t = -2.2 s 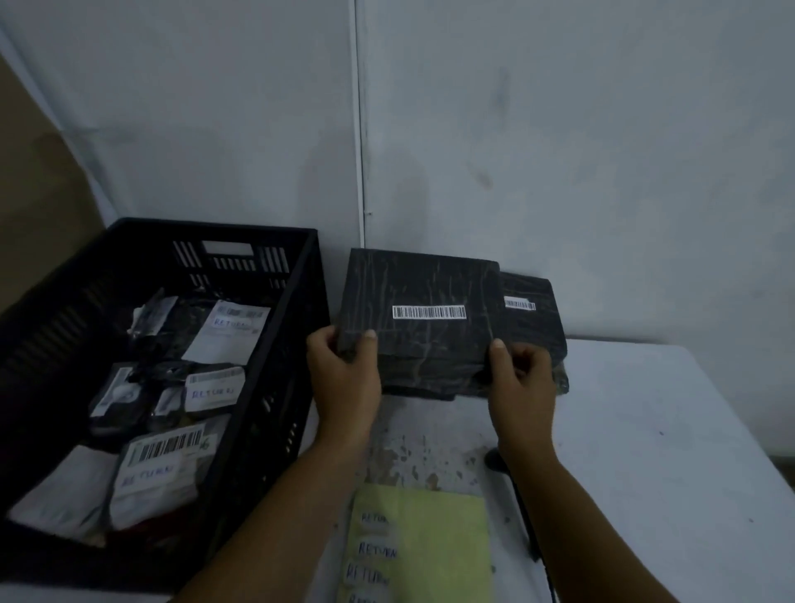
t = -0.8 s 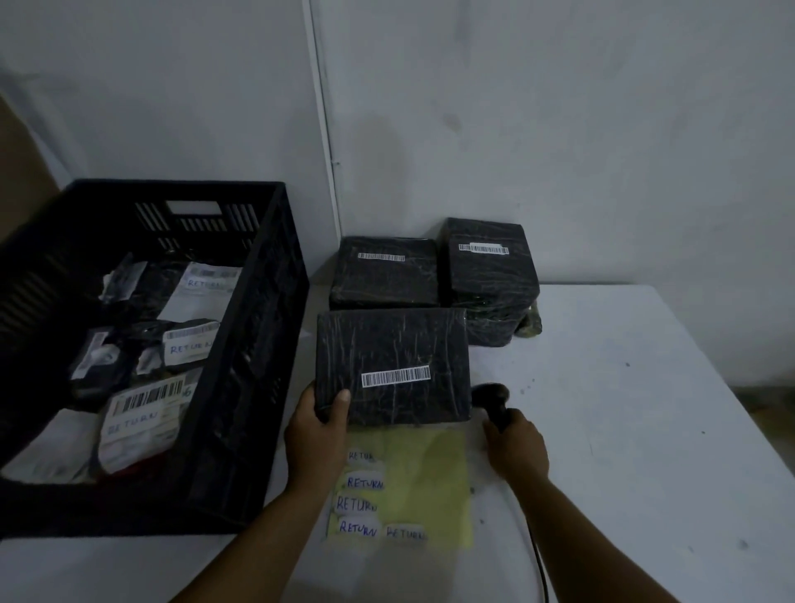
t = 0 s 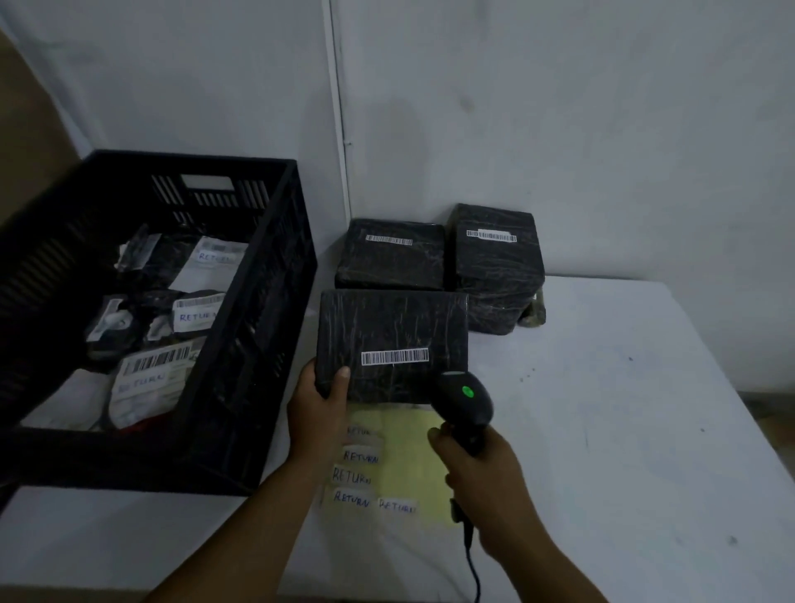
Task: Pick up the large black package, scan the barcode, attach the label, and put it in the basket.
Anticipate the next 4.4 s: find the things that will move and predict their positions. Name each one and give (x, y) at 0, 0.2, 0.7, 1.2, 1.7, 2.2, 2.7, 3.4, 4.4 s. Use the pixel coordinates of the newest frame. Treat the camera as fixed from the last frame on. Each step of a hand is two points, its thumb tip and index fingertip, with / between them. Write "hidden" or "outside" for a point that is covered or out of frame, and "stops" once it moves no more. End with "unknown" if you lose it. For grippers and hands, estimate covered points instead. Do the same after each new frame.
wide black wrapped package: (394, 346) (392, 351) (394, 361) (401, 364) (401, 364) (404, 359) (408, 344) (407, 331) (407, 331)
black handheld barcode scanner: (465, 423) (431, 441) (406, 469) (430, 477) (445, 507) (525, 477) (534, 434) (525, 431) (514, 412)
left hand: (342, 368)/(334, 357) (343, 375)/(329, 364) (347, 387)/(329, 375) (355, 389)/(338, 378) (355, 390)/(338, 379) (357, 385)/(344, 382) (360, 345)/(353, 364) (319, 361)/(309, 361) (345, 451)/(340, 428)
right hand: (431, 435)/(445, 455) (401, 451)/(417, 477) (382, 475)/(394, 497) (402, 481)/(414, 505) (413, 501)/(429, 528) (497, 483)/(516, 471) (521, 438)/(533, 439) (505, 425)/(558, 421) (362, 425)/(364, 429)

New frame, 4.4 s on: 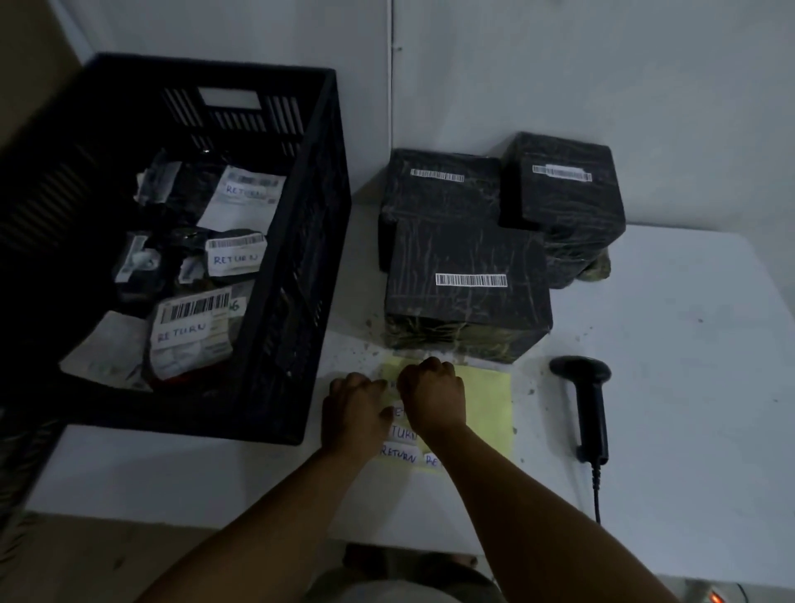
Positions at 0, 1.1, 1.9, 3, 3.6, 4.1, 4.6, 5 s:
wide black wrapped package: (467, 288) (467, 288) (467, 288) (465, 288) (494, 191) outside (136, 84) (151, 121)
white RETURN label: (394, 385) (473, 294) (463, 264) (465, 264) (492, 152) outside (99, 42) (123, 100)
left hand: (390, 405)/(383, 382) (466, 291)/(471, 279) (448, 260)/(445, 264) (424, 265)/(375, 242) (409, 173)/(386, 151) outside (25, 94)/(10, 86) (77, 143)/(2, 108)
right hand: (408, 381)/(409, 383) (487, 301)/(470, 295) (479, 252)/(479, 255) (510, 280)/(555, 273) (579, 212)/(582, 200) outside (195, 60)/(225, 52) (194, 102)/(246, 81)

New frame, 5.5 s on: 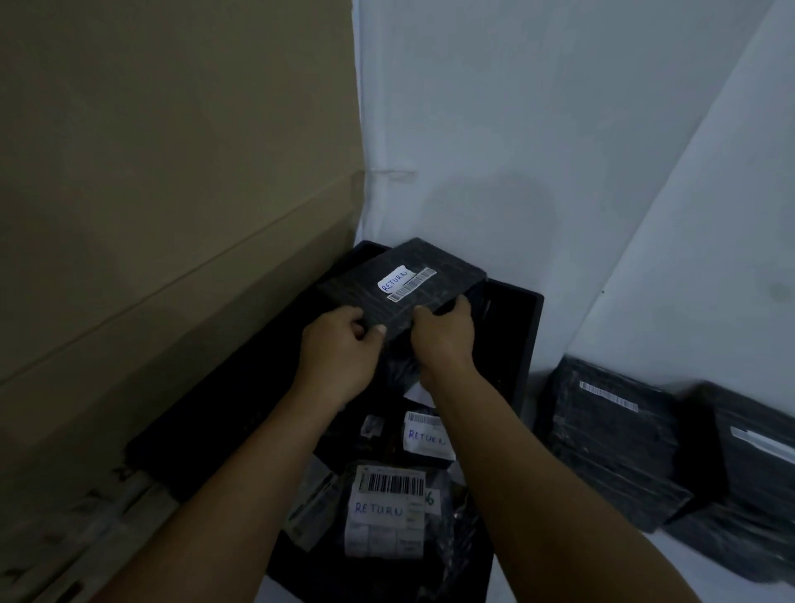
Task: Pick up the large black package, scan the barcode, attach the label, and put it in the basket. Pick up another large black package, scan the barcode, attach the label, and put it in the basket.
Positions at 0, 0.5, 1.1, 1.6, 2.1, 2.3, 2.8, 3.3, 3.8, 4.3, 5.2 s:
wide black wrapped package: (401, 292) (389, 290) (379, 293) (369, 295) stops
square black wrapped package: (611, 433) (611, 433) (611, 433) (611, 433) (611, 433) (623, 436) (620, 458) (622, 508) (627, 512) stops
white RETURN label: (395, 280) (383, 279) (370, 281) stops
left hand: (379, 324)/(365, 316) (344, 300)/(335, 287) (355, 312)/(357, 308) (578, 355)/(578, 347) (585, 449)/(574, 431) (580, 436)/(560, 422) (577, 460)/(544, 445) (584, 514)/(552, 495) (578, 534)/(552, 511) (568, 545)/(546, 524) (567, 564)/(542, 540)
right hand: (417, 309)/(435, 296) (410, 310)/(413, 292) (406, 300)/(417, 300) (641, 401)/(626, 414) (679, 497)/(670, 485) (646, 493)/(661, 464) (644, 526)/(664, 500) outside outside outside outside

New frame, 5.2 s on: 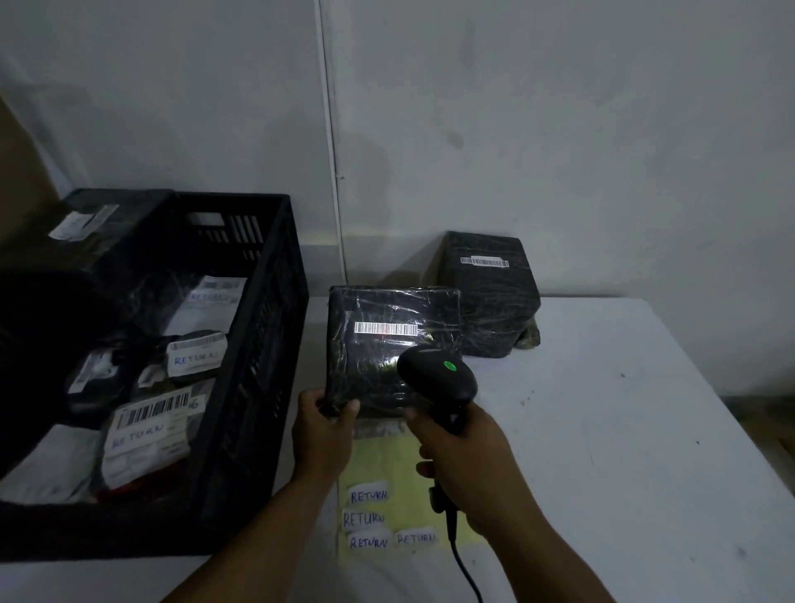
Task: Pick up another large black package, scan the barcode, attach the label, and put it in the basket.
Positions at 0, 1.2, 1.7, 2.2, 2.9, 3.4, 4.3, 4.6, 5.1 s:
black handheld barcode scanner: (443, 398) (470, 406) (469, 407) (465, 412) (450, 406) (444, 414) (510, 424) (508, 427) (515, 437)
left hand: (354, 404)/(333, 397) (354, 402)/(331, 395) (354, 404)/(332, 397) (352, 414)/(331, 411) (351, 408)/(325, 404) (354, 414)/(328, 410) (346, 371)/(329, 372) (350, 390)/(331, 385) (380, 501)/(387, 475)
right hand: (409, 411)/(415, 409) (433, 415)/(442, 435) (430, 415)/(439, 436) (430, 421)/(436, 439) (419, 423)/(428, 443) (414, 432)/(425, 450) (505, 429)/(514, 436) (503, 433)/(513, 441) (445, 495)/(442, 488)

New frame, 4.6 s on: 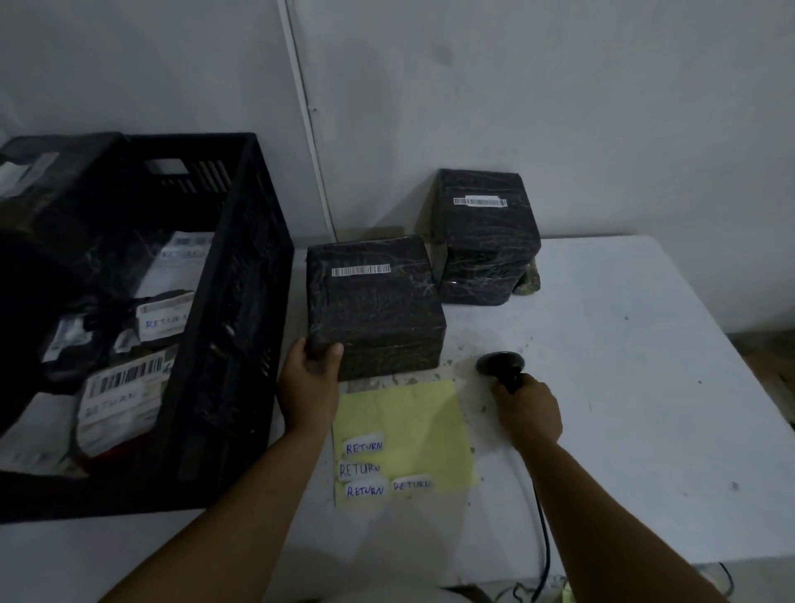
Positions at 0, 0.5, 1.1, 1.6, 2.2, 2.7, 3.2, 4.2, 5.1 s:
white RETURN label: (412, 484) (412, 484) (417, 479) (420, 475) (413, 393) (378, 313) (365, 275) stops
left hand: (337, 346)/(319, 341) (375, 452)/(381, 427) (392, 479)/(396, 443) (392, 480)/(396, 443) (358, 438)/(372, 424) (360, 308)/(351, 289) (359, 277)/(347, 266) (355, 276)/(327, 271) (328, 282)/(319, 285)
right hand: (499, 381)/(510, 389) (439, 444)/(437, 438) (410, 476)/(410, 478) (438, 468)/(434, 469) (421, 395)/(420, 396) (396, 309)/(387, 308) (379, 274)/(382, 245) (374, 272)/(405, 257) (397, 287)/(437, 263)

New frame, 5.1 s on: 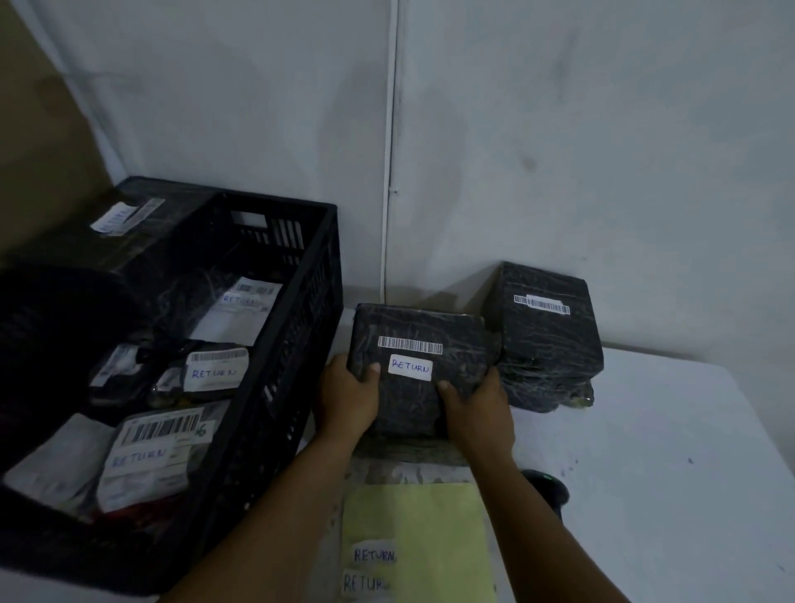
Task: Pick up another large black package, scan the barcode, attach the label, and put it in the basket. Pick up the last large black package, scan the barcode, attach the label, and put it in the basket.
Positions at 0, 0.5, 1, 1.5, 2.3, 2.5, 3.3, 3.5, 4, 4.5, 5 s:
square black wrapped package: (420, 378) (401, 226) (232, 144) (202, 222) (199, 240) (213, 241) (254, 242) (259, 240) (249, 242) stops
tall black wrapped package: (543, 334) (543, 334) (543, 334) (543, 334) (543, 334) (543, 334) (543, 334) (543, 334) (543, 334) (540, 336) (453, 347)
white RETURN label: (410, 367) (389, 234) (225, 156) (201, 232) hidden hidden hidden hidden hidden hidden hidden
left hand: (374, 362)/(364, 362) (317, 234)/(306, 212) (122, 187)/(94, 161) (150, 275)/(103, 263) (76, 213)/(56, 201) (132, 216)/(113, 203) (191, 242)/(177, 232) (202, 237)/(188, 216) (434, 323)/(442, 320) (536, 337)/(507, 320) (435, 354)/(415, 347)
right hand: (442, 382)/(488, 363) (438, 257)/(490, 225) (310, 164)/(353, 111) (237, 180)/(270, 174) (178, 191)/(199, 188) (199, 197)/(199, 208) (250, 226)/(275, 201) (267, 231)/(300, 212) (538, 342)/(531, 342) (582, 340)/(602, 341) (490, 376)/(503, 360)

